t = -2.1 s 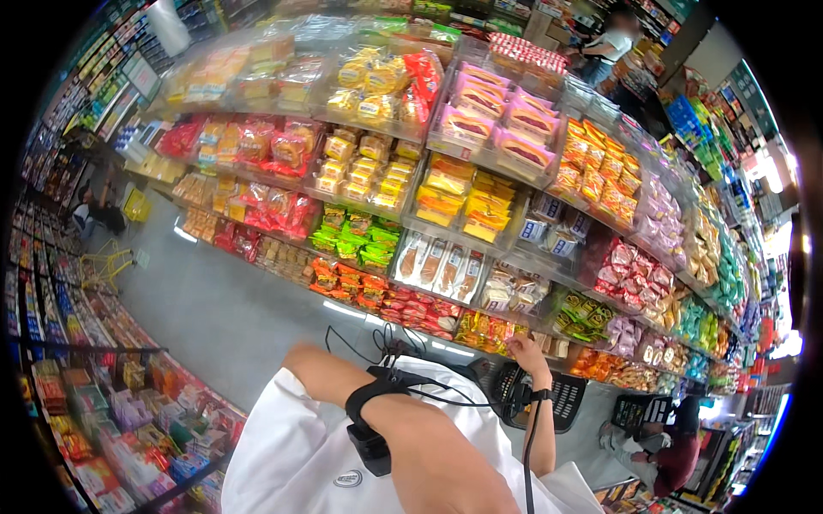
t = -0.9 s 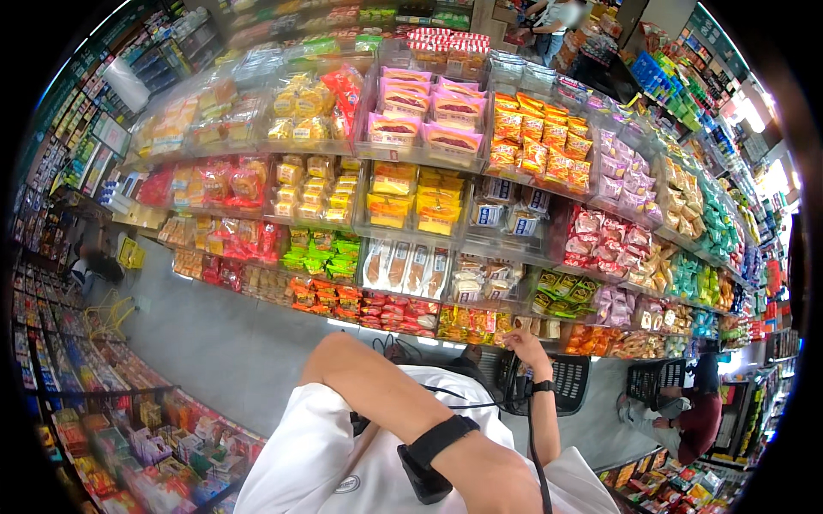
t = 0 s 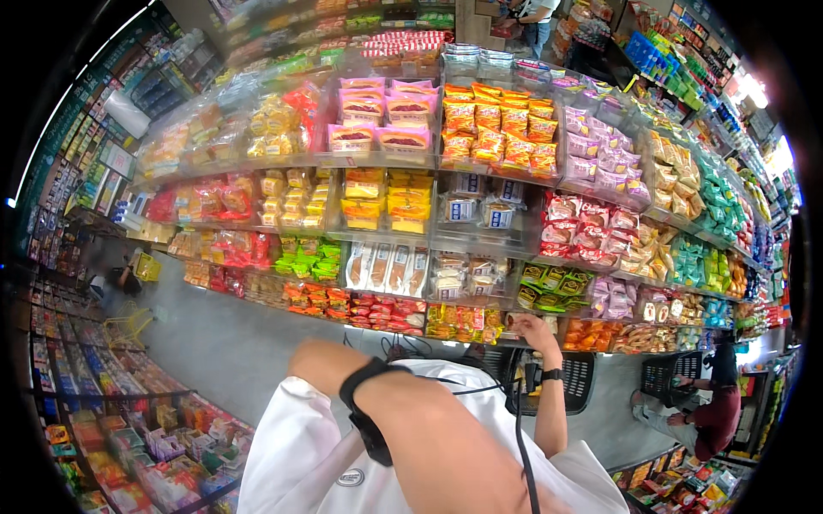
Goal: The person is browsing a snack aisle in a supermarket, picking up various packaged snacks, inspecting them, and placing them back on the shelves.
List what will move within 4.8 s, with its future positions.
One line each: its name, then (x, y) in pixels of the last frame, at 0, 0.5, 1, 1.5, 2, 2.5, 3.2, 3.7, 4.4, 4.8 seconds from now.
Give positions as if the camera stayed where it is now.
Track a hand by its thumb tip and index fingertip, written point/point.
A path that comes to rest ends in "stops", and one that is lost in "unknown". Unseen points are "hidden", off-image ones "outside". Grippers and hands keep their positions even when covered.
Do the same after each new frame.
left hand: outside (359, 343)/(360, 338) (321, 299)/(329, 316) (342, 307)/(349, 301) (315, 346)/(311, 348) (329, 343)/(327, 348) (364, 310)/(360, 313) (369, 337)/(367, 337) (379, 368)/(380, 367) (382, 359)/(384, 356)
right hand: (522, 323)/(519, 320) (523, 328)/(521, 326) (532, 309)/(530, 304) (528, 311)/(526, 304) (530, 315)/(528, 309) (521, 307)/(520, 301) (546, 325)/(545, 318) (555, 315)/(553, 310) (595, 224)/(590, 216) (587, 212)/(586, 201)

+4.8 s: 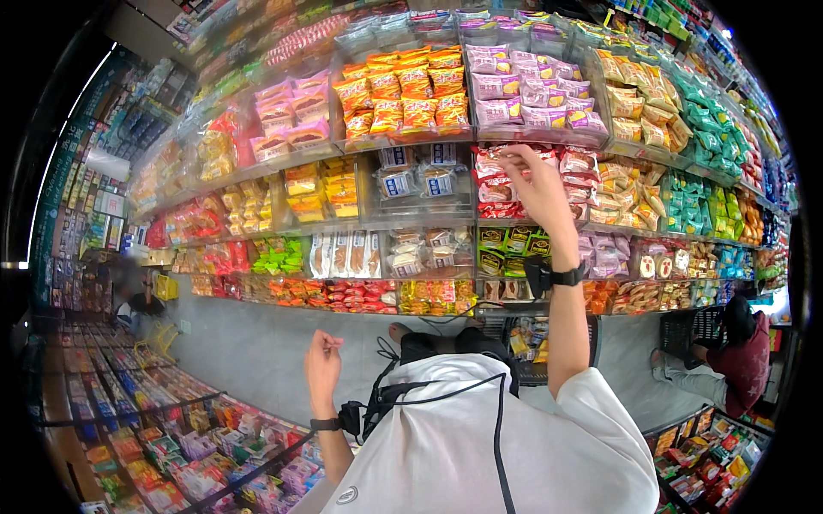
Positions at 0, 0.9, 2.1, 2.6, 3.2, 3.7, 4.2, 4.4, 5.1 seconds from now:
orange snack packet: (418, 116) (425, 109) (340, 278) (369, 284) (438, 297) (448, 283) (432, 271) stops
left hand: (329, 344)/(329, 341) (309, 369)/(312, 362) (355, 319)/(335, 234) (390, 329)/(375, 237) (450, 319)/(460, 279) (451, 292)/(452, 245) (427, 293)/(419, 235) (423, 293)/(417, 230) (414, 260)/(438, 248)
right hand: (507, 160)/(506, 148) (408, 124)/(412, 104) (366, 312)/(332, 281) (397, 311)/(359, 281) (452, 326)/(429, 289) (458, 323)/(477, 244) (438, 315)/(455, 294) (440, 312)/(457, 303) (437, 290)/(463, 295)

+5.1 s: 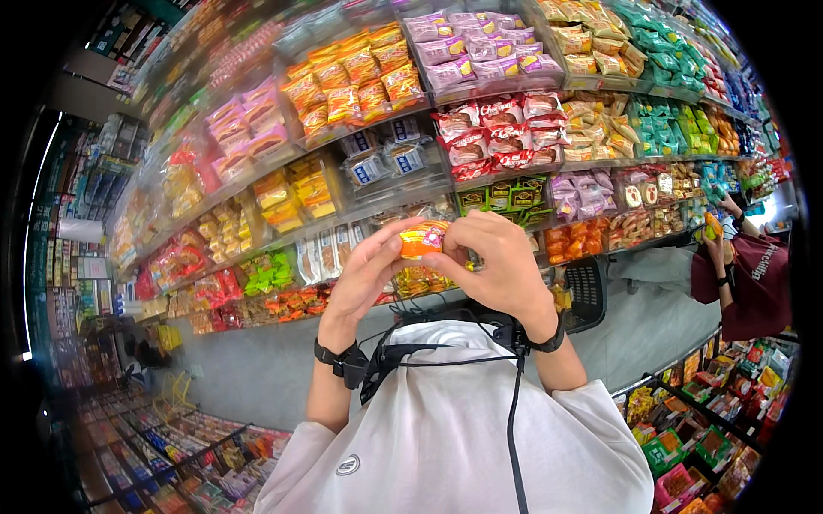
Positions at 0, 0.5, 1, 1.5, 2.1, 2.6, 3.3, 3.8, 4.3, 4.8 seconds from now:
orange snack packet: (423, 240) (420, 237) (415, 244) (416, 240) (397, 266) (398, 263) (408, 281) (390, 189) (387, 88) (364, 93)
left hand: (400, 233)/(421, 217) (400, 250)/(396, 213) (396, 264)/(386, 219) (402, 263)/(391, 221) (381, 292)/(366, 237) (386, 295)/(367, 238) (398, 308)/(377, 265) (355, 309)/(334, 272) (288, 342)/(274, 318) (256, 355)/(249, 338)
right hand: (430, 256)/(458, 255) (442, 250)/(451, 250) (433, 261)/(449, 219) (425, 263)/(440, 204) (410, 302)/(405, 226) (413, 287)/(407, 232) (436, 295)/(417, 223) (408, 201)/(390, 157) (385, 88)/(379, 70) (355, 94)/(350, 93)

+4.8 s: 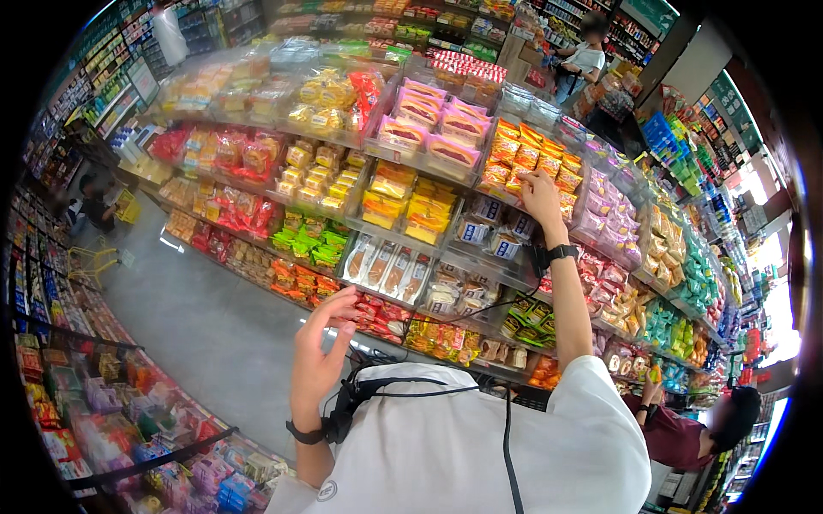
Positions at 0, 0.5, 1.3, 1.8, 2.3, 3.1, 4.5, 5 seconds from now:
orange snack packet: (530, 184) (543, 194) (543, 197) (544, 196) hidden hidden hidden hidden
clear-wrapped bread with maroon label: (440, 301) (440, 301) (440, 301) (440, 301) (440, 301) (440, 301) (408, 420) (418, 398)
left hand: (352, 320)/(353, 297) (286, 319)/(288, 298) (306, 317)/(311, 296) (331, 345)/(330, 343) (389, 344)/(392, 342) (382, 362)/(390, 354) (411, 410)/(417, 398) (419, 391)/(426, 370)
right hand: (526, 180)/(520, 175) (545, 184)/(548, 181) (532, 199)/(536, 187) (511, 299)/(508, 291) (481, 349)/(479, 344) (444, 306)/(448, 295) (410, 406)/(398, 404) (424, 409)/(412, 385)

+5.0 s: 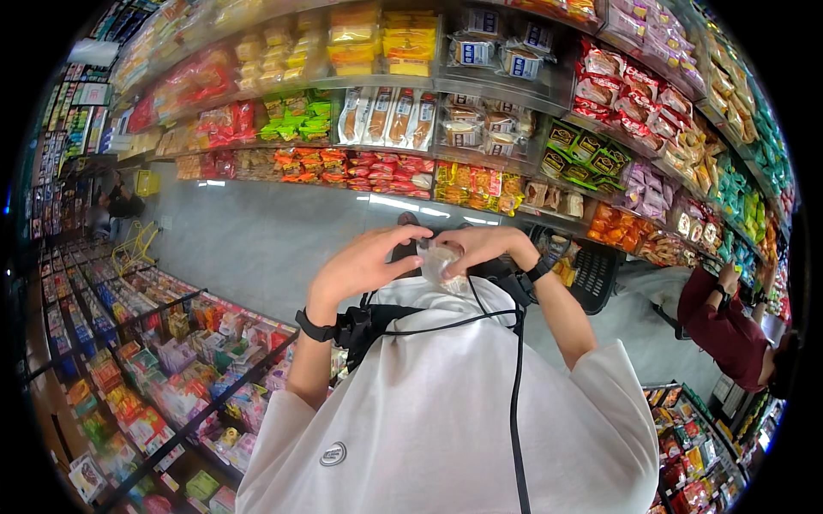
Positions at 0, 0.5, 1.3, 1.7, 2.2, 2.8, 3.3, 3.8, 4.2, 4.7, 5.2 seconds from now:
clear-wrapped bread with maroon label: (441, 263) (440, 218) (413, 186) (404, 169) (407, 165) (388, 182) (395, 199) (388, 192) (381, 194) (360, 197) (357, 188)
left hand: (419, 258)/(427, 230) (437, 277)/(467, 233) (415, 221)/(414, 202) (391, 201)/(395, 178) (378, 199)/(390, 173) (358, 206)/(366, 156) (359, 231)/(374, 176) (365, 215)/(372, 175) (362, 222)/(366, 183) (331, 211)/(328, 145) (322, 202)/(317, 130)
right hand: (444, 278)/(433, 248) (440, 181)/(423, 166) (423, 151)/(429, 122) (412, 125)/(409, 95) (418, 115)/(414, 88) (398, 125)/(381, 92) (384, 135)/(386, 113) (374, 132)/(373, 114) (368, 149)/(364, 125) (349, 179)/(336, 154) (331, 216)/(315, 142)

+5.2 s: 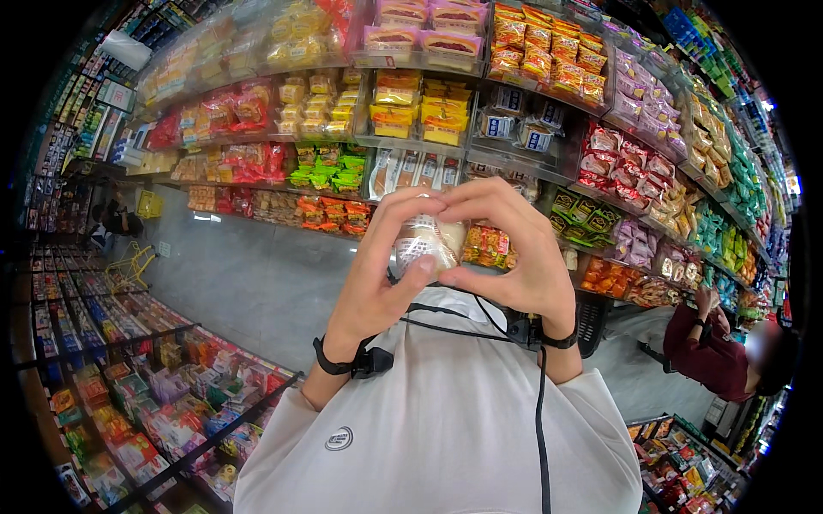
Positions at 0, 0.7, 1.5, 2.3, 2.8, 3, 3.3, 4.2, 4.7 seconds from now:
clear-wrapped bread with maroon label: (426, 245) (407, 224) (390, 208) (408, 222) (423, 220) (436, 216) (448, 224) (478, 270) (482, 270)
left hand: (436, 257)/(437, 200) (406, 233)/(401, 185) (318, 228)/(340, 161) (317, 211)/(369, 166) (346, 218)/(387, 164) (357, 215)/(389, 168) (370, 232)/(394, 183) (437, 277)/(427, 234) (439, 269)/(434, 230)
right hand: (444, 269)/(446, 212) (441, 262)/(460, 188) (428, 271)/(433, 257) (434, 281)/(463, 245) (447, 269)/(484, 206) (460, 274)/(503, 190) (477, 280)/(518, 221) (507, 313)/(520, 270) (506, 317)/(519, 278)

